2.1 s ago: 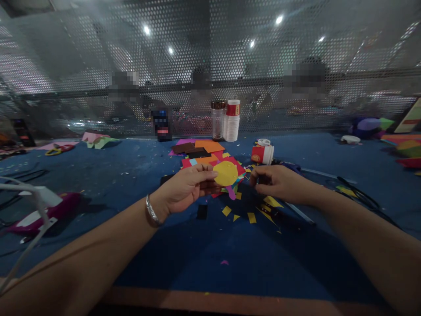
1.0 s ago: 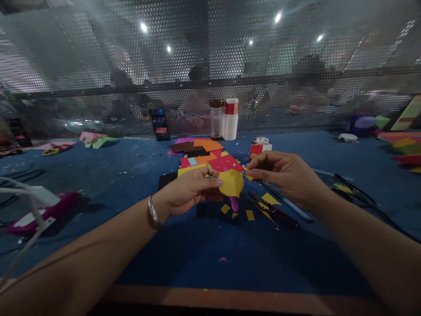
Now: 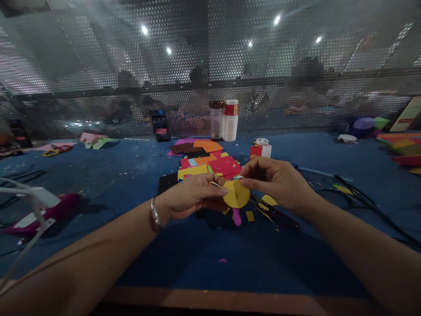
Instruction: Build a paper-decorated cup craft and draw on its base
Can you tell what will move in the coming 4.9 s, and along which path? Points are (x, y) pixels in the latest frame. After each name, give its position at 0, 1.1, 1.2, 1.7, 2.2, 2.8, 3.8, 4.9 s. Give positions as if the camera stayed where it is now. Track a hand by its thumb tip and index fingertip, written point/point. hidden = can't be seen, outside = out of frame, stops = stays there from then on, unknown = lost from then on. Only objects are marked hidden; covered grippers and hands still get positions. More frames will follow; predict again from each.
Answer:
yellow paper flower on a stick: (236, 193) (228, 180) (222, 170) (218, 165) stops
left hand: (233, 194)/(227, 189) (221, 180)/(221, 175) (215, 172)/(217, 167) (210, 167)/(213, 165) (211, 168)/(214, 165) (207, 164)/(209, 162) stops
right hand: (238, 182)/(243, 179) (246, 168)/(247, 168) (245, 175)/(246, 175) (238, 197)/(238, 197) (240, 194)/(237, 196) (226, 211)/(227, 211) (232, 210)/(228, 213) (251, 215)/(254, 216)

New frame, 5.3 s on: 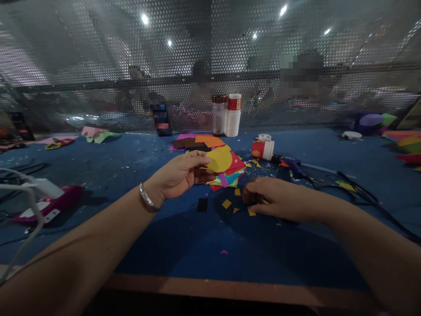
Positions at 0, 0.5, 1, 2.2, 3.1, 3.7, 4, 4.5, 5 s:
yellow paper flower on a stick: (219, 160) (220, 162) (216, 159) (227, 180) (224, 171) (226, 166) (227, 169) stops
yellow paper rectangle: (251, 212) (250, 211) hidden (232, 179) (232, 168) (234, 160) (237, 162) stops
left hand: (212, 161)/(211, 159) (213, 162)/(212, 159) (212, 160)/(211, 157) (230, 180)/(225, 174) (222, 169)/(219, 166) (223, 166)/(217, 161) (224, 167)/(218, 162) (226, 168)/(220, 163) (226, 168)/(218, 165)
right hand: (250, 210)/(250, 209) (253, 208)/(252, 211) (244, 199)/(238, 202) (242, 193)/(228, 185) (243, 180)/(240, 171) (241, 175)/(245, 176) (242, 177)/(244, 176) (243, 179)/(237, 177) (244, 179)/(235, 177)

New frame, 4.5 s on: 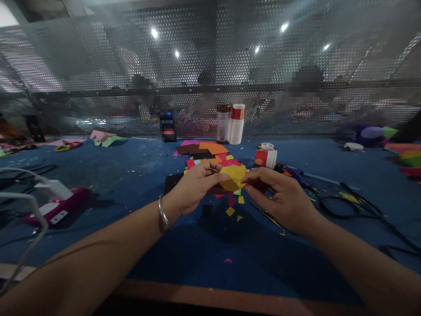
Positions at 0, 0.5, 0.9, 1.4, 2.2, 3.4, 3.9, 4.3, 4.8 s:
yellow paper flower on a stick: (232, 177) (231, 178) (229, 175) (228, 176) (239, 202) (213, 162) (215, 163) (216, 166) (221, 171)
blue hot glue gun: (293, 173) (293, 173) (293, 173) (293, 173) (293, 173) (294, 173) (295, 172) (303, 162) (312, 151)
left hand: (231, 177)/(224, 171) (230, 176)/(222, 173) (225, 173)/(220, 172) (225, 174)/(220, 170) (238, 191)/(239, 176) (208, 159)/(209, 160) (212, 159)/(210, 161) (214, 162)/(212, 163) (218, 166)/(216, 167)
right hand: (248, 187)/(241, 185) (249, 188)/(240, 185) (250, 188)/(237, 184) (253, 187)/(237, 180) (240, 190)/(238, 177) (287, 170)/(301, 179) (288, 173)/(299, 186) (308, 165)/(308, 171) (306, 155)/(326, 156)

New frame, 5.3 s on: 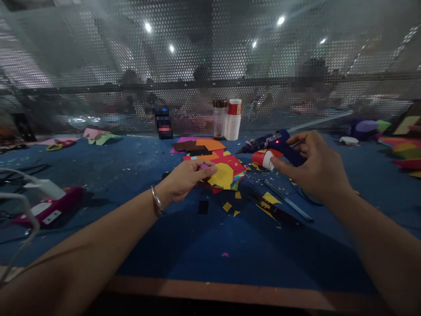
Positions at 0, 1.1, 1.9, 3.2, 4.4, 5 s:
yellow paper flower on a stick: (222, 176) (226, 180) (225, 181) (219, 172) (219, 167) (216, 164)
blue hot glue gun: (274, 144) (260, 151) (259, 150) (263, 148) (267, 147) (313, 146)
left hand: (222, 169)/(218, 171) (229, 176)/(222, 177) (228, 177)/(221, 177) (216, 170)/(215, 168) (215, 168)/(214, 165) (212, 163)/(209, 161)
right hand: (272, 160)/(290, 147) (263, 169)/(274, 157) (262, 170)/(272, 158) (265, 166)/(275, 155) (268, 163)/(279, 153) (313, 150)/(331, 151)

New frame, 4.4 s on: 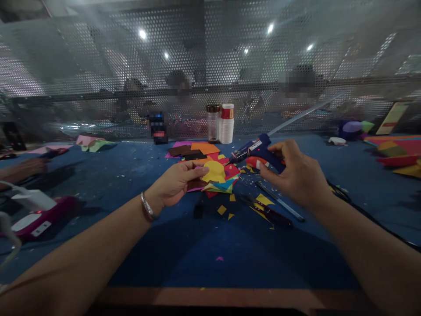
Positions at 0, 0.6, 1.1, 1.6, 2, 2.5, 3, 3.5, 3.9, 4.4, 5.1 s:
yellow paper flower on a stick: (213, 171) (210, 168) (210, 168) (211, 167) (211, 167) (211, 169) (214, 172) (213, 173) (213, 175) (222, 197) (225, 211)
blue hot glue gun: (257, 150) (302, 148) (297, 154) (293, 159) (285, 166) (288, 170) stops
small yellow paper square: (232, 197) (232, 197) (232, 197) (232, 197) (232, 197) (232, 197) (232, 197) (234, 183) (234, 182) (236, 183) (232, 193)
left hand: (209, 171)/(208, 169) (206, 167)/(204, 165) (207, 167)/(203, 164) (208, 166)/(204, 164) (207, 166)/(204, 162) (207, 168)/(205, 162) (209, 172)/(207, 165) (209, 171)/(209, 166) (210, 172)/(208, 169) (222, 193)/(221, 183) (224, 206)/(233, 192)
right hand: (260, 166)/(269, 156) (302, 152)/(319, 152) unknown

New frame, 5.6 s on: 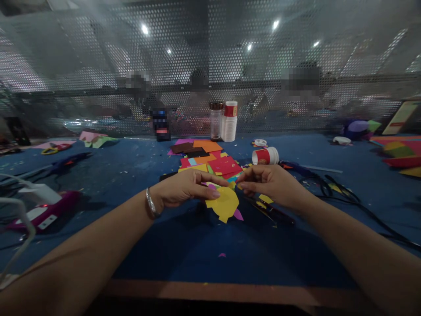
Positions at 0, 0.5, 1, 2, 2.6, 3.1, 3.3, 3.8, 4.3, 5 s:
yellow paper flower on a stick: (224, 203) (225, 190) (227, 195) (232, 203) (231, 207) (232, 211) (232, 212) (233, 212) (232, 205) (229, 202)
left hand: (224, 198)/(231, 186) (224, 188)/(227, 175) (229, 194)/(230, 178) (230, 203)/(237, 184) (233, 204)/(232, 193) (232, 205)/(234, 185) (233, 205)/(235, 184) (234, 208)/(236, 184) (231, 202)/(231, 179) (233, 192)/(228, 175)
right hand: (237, 187)/(239, 185) (238, 186)/(240, 186) (235, 189)/(239, 187) (235, 182)/(238, 182) (235, 195)/(239, 196) (235, 200)/(239, 201) (234, 201)/(237, 201) (233, 200)/(238, 200) (235, 190)/(233, 188) (234, 195)/(232, 188)

